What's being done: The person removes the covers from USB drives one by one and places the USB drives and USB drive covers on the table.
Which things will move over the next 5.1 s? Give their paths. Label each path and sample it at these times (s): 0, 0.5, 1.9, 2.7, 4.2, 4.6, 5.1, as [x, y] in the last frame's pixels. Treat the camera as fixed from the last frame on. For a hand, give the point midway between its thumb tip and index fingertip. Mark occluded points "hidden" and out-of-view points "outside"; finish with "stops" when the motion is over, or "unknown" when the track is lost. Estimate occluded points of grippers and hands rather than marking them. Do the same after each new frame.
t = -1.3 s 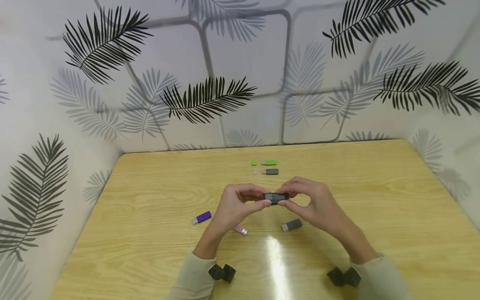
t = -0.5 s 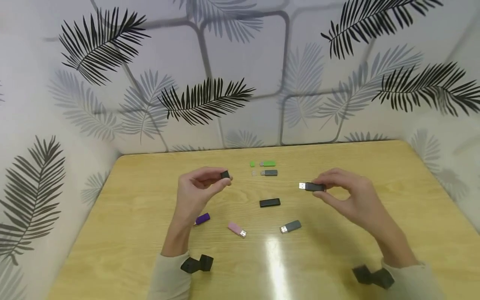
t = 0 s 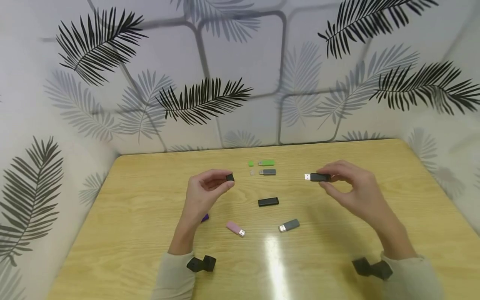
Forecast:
black USB drive: [319, 178] [312, 182] [291, 181] [278, 179] [272, 181] stops
black USB cap: [230, 178] [234, 185] [242, 182] [251, 179] stops
left hand: [235, 177] [237, 183] [244, 181] [252, 178] [253, 180] [252, 179] [246, 178]
right hand: [314, 178] [309, 180] [290, 180] [279, 177] [272, 179] [273, 178] [279, 178]

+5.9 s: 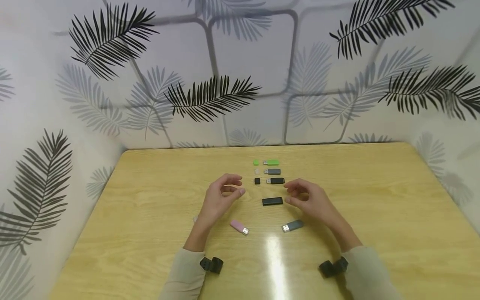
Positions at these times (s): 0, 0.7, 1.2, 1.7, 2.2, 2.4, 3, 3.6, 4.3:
black USB drive: [275, 201] [275, 203] [276, 203] [272, 200] [274, 198] [276, 200] [277, 203] [291, 196] [296, 189]
black USB cap: [265, 202] [265, 202] [266, 202] [262, 199] [262, 199] [263, 200] [265, 203] [246, 194] [244, 190]
left hand: [245, 183] [255, 196] [262, 197] [264, 196] [265, 196] [266, 197] [266, 200] [251, 194] [247, 189]
right hand: [282, 190] [275, 199] [276, 199] [273, 198] [272, 197] [274, 199] [276, 202] [289, 197] [294, 187]

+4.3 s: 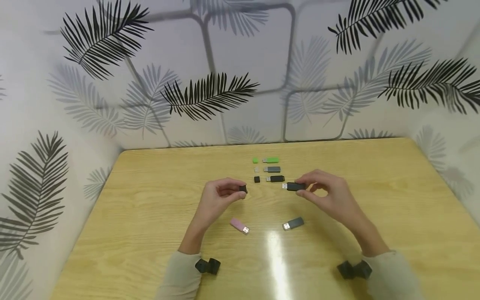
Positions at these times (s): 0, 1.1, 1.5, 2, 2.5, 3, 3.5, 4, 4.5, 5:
black USB drive: [295, 187] [291, 191] [285, 192] [281, 191] [280, 191] stops
black USB cap: [243, 188] [244, 190] [249, 194] [254, 192] stops
left hand: [246, 187] [246, 188] [250, 191] [256, 189] [258, 188] [258, 187] [258, 187] [257, 184] [247, 186] [242, 188]
right hand: [293, 185] [288, 188] [285, 188] [281, 186] [280, 187] [279, 188] [279, 187] [286, 187] [290, 197] [292, 213]

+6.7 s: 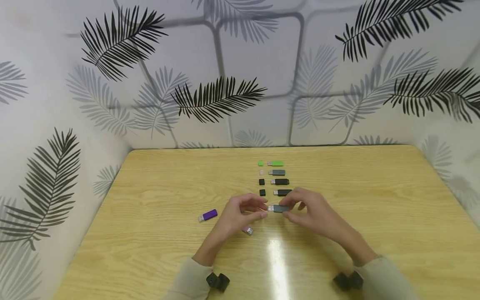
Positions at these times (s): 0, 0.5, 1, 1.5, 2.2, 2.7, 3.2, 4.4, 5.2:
gray USB drive: [281, 209] [277, 207] [276, 206] [277, 207] [278, 208] [277, 208] [293, 196] [289, 201] [287, 204]
clear USB cap: [271, 208] [266, 207] [265, 205] [266, 206] [266, 207] [265, 207] [250, 196] [258, 199] [262, 203]
left hand: [266, 203] [269, 204] [268, 202] [269, 203] [269, 203] [268, 204] [252, 191] [260, 196] [264, 200]
right hand: [280, 206] [276, 205] [275, 203] [277, 204] [277, 205] [276, 204] [292, 194] [288, 199] [286, 201]

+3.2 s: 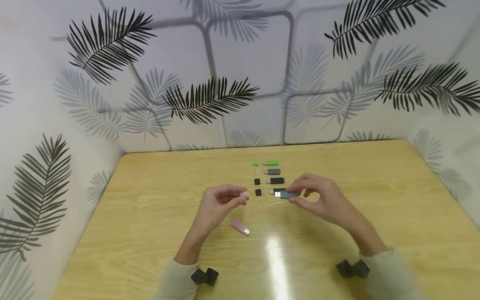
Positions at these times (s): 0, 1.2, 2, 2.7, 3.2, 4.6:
gray USB drive: [288, 195] [286, 199] [283, 201] [284, 202] [284, 203] [280, 202]
clear USB cap: [245, 196] [254, 199] [258, 203] stops
left hand: [247, 191] [255, 196] [260, 199] [260, 198] [258, 196] [219, 206]
right hand: [286, 193] [283, 197] [282, 199] [281, 199] [282, 198] [274, 187]

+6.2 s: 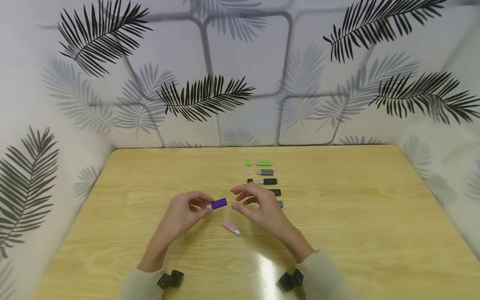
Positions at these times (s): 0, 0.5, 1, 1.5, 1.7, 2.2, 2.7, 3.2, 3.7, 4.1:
purple USB drive: [218, 204] [229, 198] [241, 197] [247, 197] [248, 198] [252, 205] [271, 207] [277, 216] stops
clear USB cap: [209, 207] [219, 201] [231, 197] [236, 198] [237, 199] [241, 205] [235, 204] [243, 211] [251, 216] [254, 217]
left hand: [216, 202] [226, 196] [236, 194] [240, 195] [241, 196] [243, 202] [237, 200] [245, 206] [252, 211] [255, 211]
right hand: [234, 195] [234, 194] [244, 196] [247, 195] [247, 197] [252, 202] [270, 205] [275, 210] [279, 213] [279, 212]

